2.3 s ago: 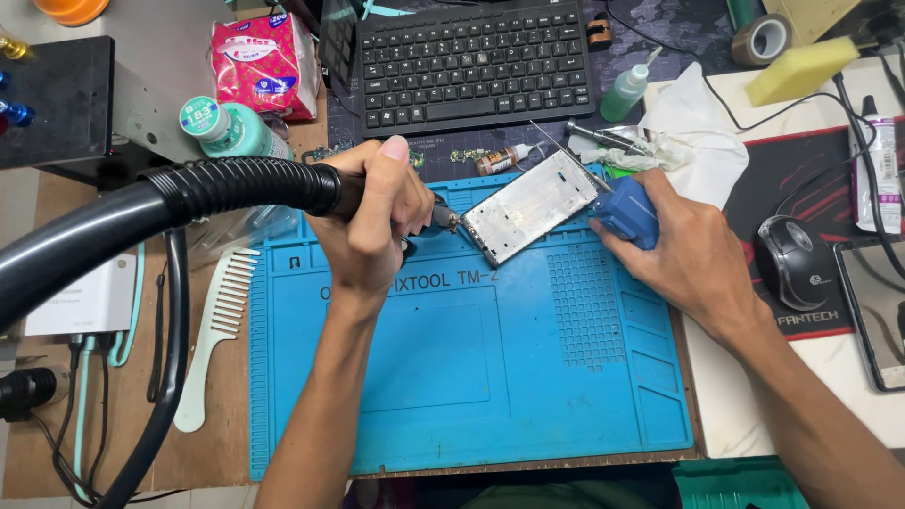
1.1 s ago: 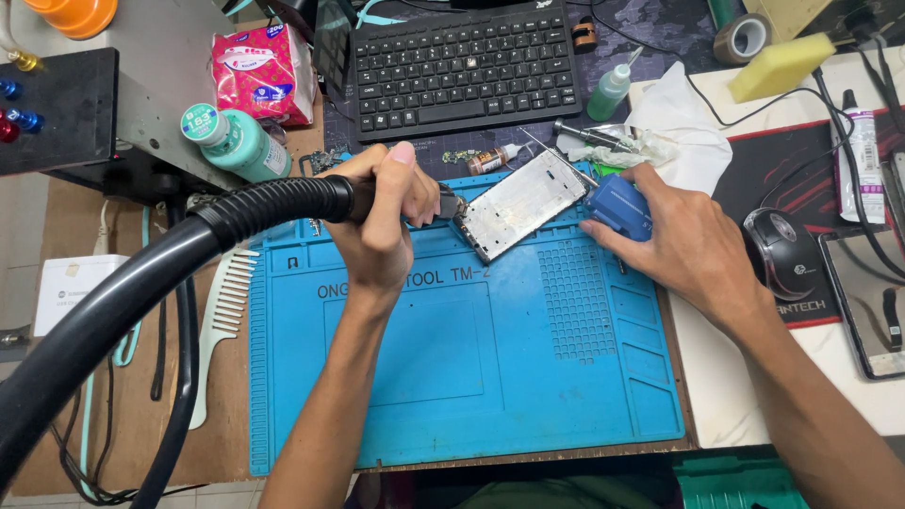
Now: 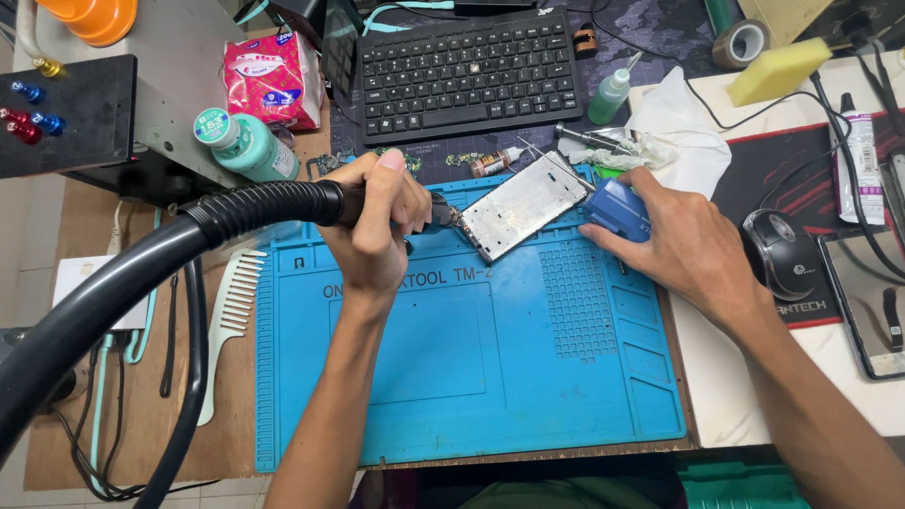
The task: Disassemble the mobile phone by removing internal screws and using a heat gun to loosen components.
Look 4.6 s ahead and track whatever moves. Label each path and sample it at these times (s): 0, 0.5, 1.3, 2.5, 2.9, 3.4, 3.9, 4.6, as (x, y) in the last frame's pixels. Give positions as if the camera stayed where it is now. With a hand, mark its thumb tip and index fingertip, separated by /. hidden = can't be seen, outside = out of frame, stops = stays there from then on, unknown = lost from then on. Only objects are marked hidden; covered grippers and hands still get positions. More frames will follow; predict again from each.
black heat gun with hose: (351, 205) (361, 190) (360, 199) (393, 196) (367, 200) (370, 206) (382, 196) (367, 200)
left hand: (396, 156)/(398, 221) (409, 147)/(408, 214) (407, 152)/(408, 218) (438, 145)/(432, 214) (413, 151)/(409, 217) (415, 158)/(410, 222) (424, 147)/(422, 213) (411, 153)/(409, 219)

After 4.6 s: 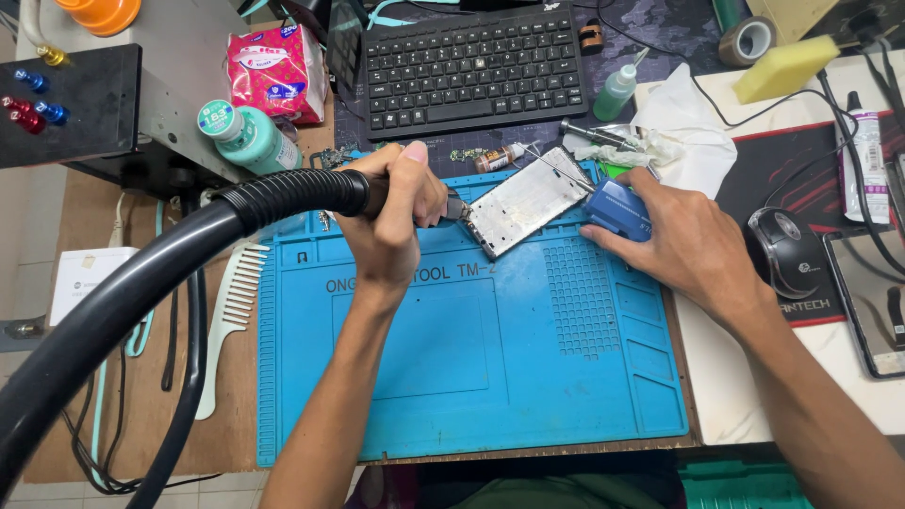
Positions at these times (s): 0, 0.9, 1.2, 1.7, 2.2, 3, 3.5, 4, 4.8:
black heat gun with hose: (373, 195) (409, 170) (393, 167) (403, 162) (411, 165) (377, 183) (400, 174) (372, 188) (405, 177)
left hand: (419, 148)/(415, 214) (458, 124)/(443, 193) (441, 126)/(423, 198) (452, 124)/(431, 192) (461, 121)/(448, 193) (423, 137)/(418, 203) (449, 129)/(437, 197) (421, 142)/(413, 211) (453, 131)/(445, 199)

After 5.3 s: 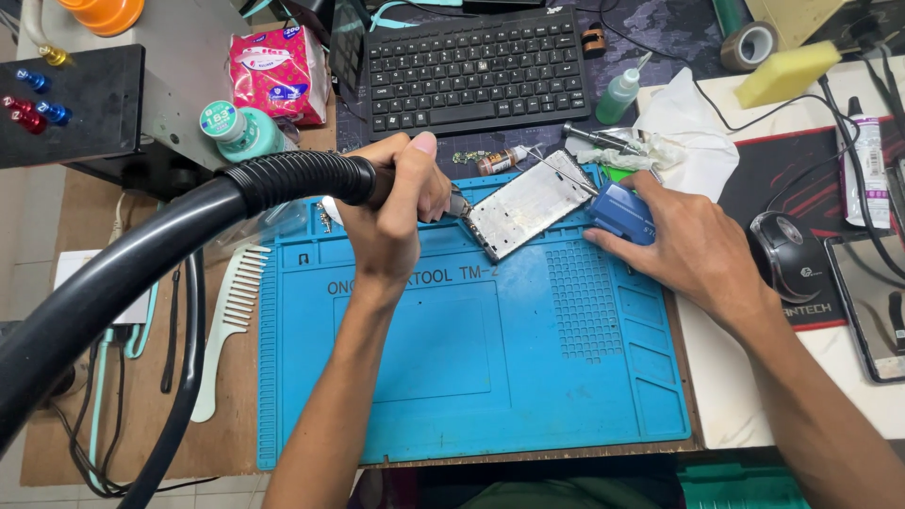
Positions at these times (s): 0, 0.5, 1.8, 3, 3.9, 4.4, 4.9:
black heat gun with hose: (379, 185) (375, 184) (376, 189) (331, 203) (363, 195) (330, 198) (414, 180)
left hand: (428, 143)/(421, 210) (424, 139)/(418, 206) (424, 146)/(416, 209) (369, 147)/(384, 213) (411, 143)/(421, 211) (373, 148)/(384, 213) (469, 136)/(459, 206)

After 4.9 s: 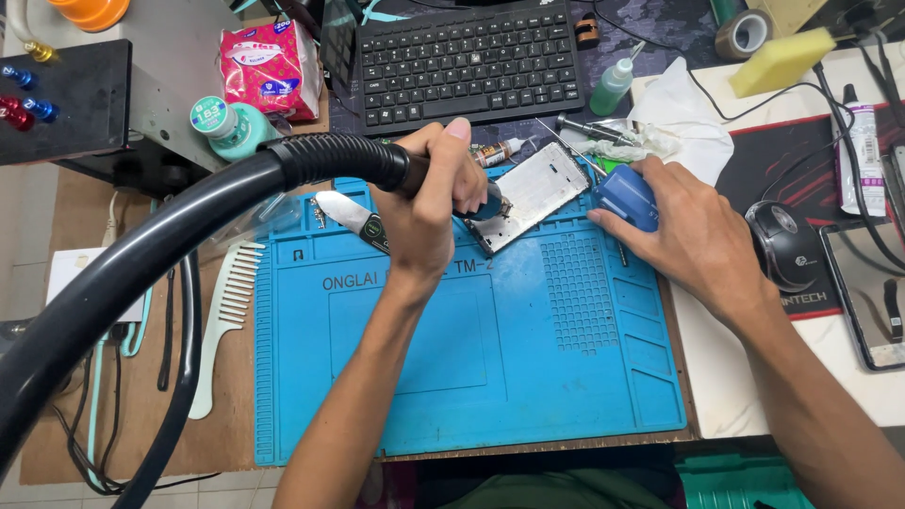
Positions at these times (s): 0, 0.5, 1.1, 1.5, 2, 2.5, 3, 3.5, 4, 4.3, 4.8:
black heat gun with hose: (410, 173) (409, 172) (390, 192) (426, 174) (423, 169) (391, 189) (343, 193) (402, 169) (425, 183) (395, 194) (402, 194)
left hand: (464, 127)/(455, 198) (461, 123)/(453, 192) (440, 145)/(434, 212) (479, 127)/(467, 195) (471, 122)/(464, 191) (438, 138)/(431, 206) (387, 139)/(392, 207) (451, 117)/(453, 187) (480, 138)/(466, 209) (447, 149)/(435, 217) (457, 152)/(447, 219)

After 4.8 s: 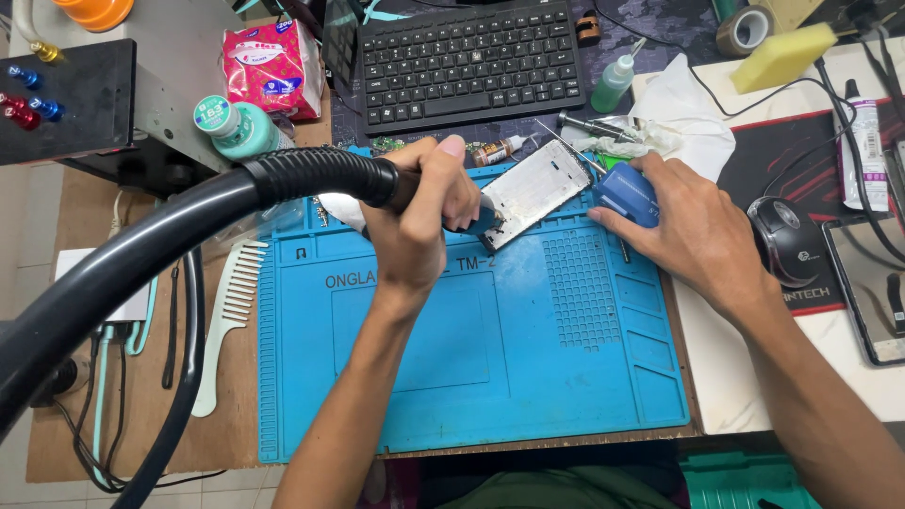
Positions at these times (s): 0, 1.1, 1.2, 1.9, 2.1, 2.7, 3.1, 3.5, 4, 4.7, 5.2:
black heat gun with hose: (403, 188) (328, 177) (325, 178) (363, 179) (357, 181) (374, 186) (361, 180) (362, 190) (374, 183) (375, 185) (352, 190)
blue rotary glue remover with metal rod: (629, 195) (609, 225) (610, 225) stops
left hand: (457, 147)/(447, 213) (367, 114)/(383, 184) (364, 116)/(380, 185) (407, 125)/(415, 192) (399, 126)/(409, 193) (417, 132)/(424, 201) (400, 126)/(411, 194) (406, 136)/(417, 204) (418, 129)/(424, 198) (419, 132)/(424, 199) (393, 131)/(405, 196)
right hand: (593, 216)/(635, 178) (578, 254)/(594, 199) (578, 254)/(594, 199) (578, 258)/(592, 197) stops

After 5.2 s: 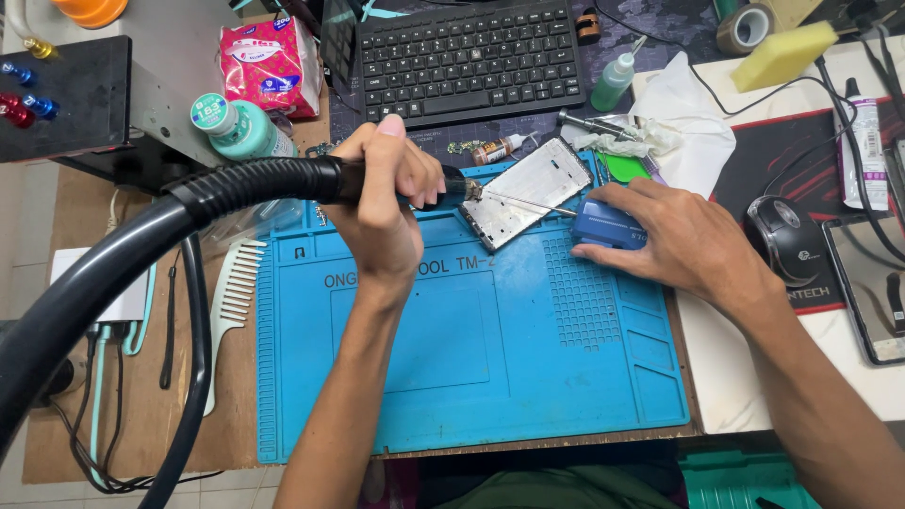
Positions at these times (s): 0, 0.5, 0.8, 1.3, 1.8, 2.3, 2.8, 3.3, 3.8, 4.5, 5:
black heat gun with hose: (352, 181) (245, 203) (156, 242) outside outside (5, 173) (31, 190) stops
blue rotary glue remover with metal rod: (612, 226) (640, 207) (652, 203) (685, 240) (685, 240) (685, 240) (685, 240) (648, 196) (639, 199) (636, 210) (660, 212)
left hand: (392, 125)/(404, 190) (175, 220)/(273, 167) (105, 257)/(203, 191) outside outside (44, 207)/(63, 179) (72, 206)/(144, 195) (148, 216)/(175, 225) (503, 120)/(496, 108) (496, 183)/(491, 191) (501, 187)/(510, 154)
right hand: (581, 256)/(595, 196) (601, 220)/(661, 186) (610, 214)/(678, 169) (312, 354)/(306, 353) (294, 391)/(287, 398) (391, 350)/(395, 332) (408, 339)/(401, 318) (625, 206)/(657, 142) (608, 220)/(631, 154) (610, 242)/(599, 177) (628, 244)/(624, 177)

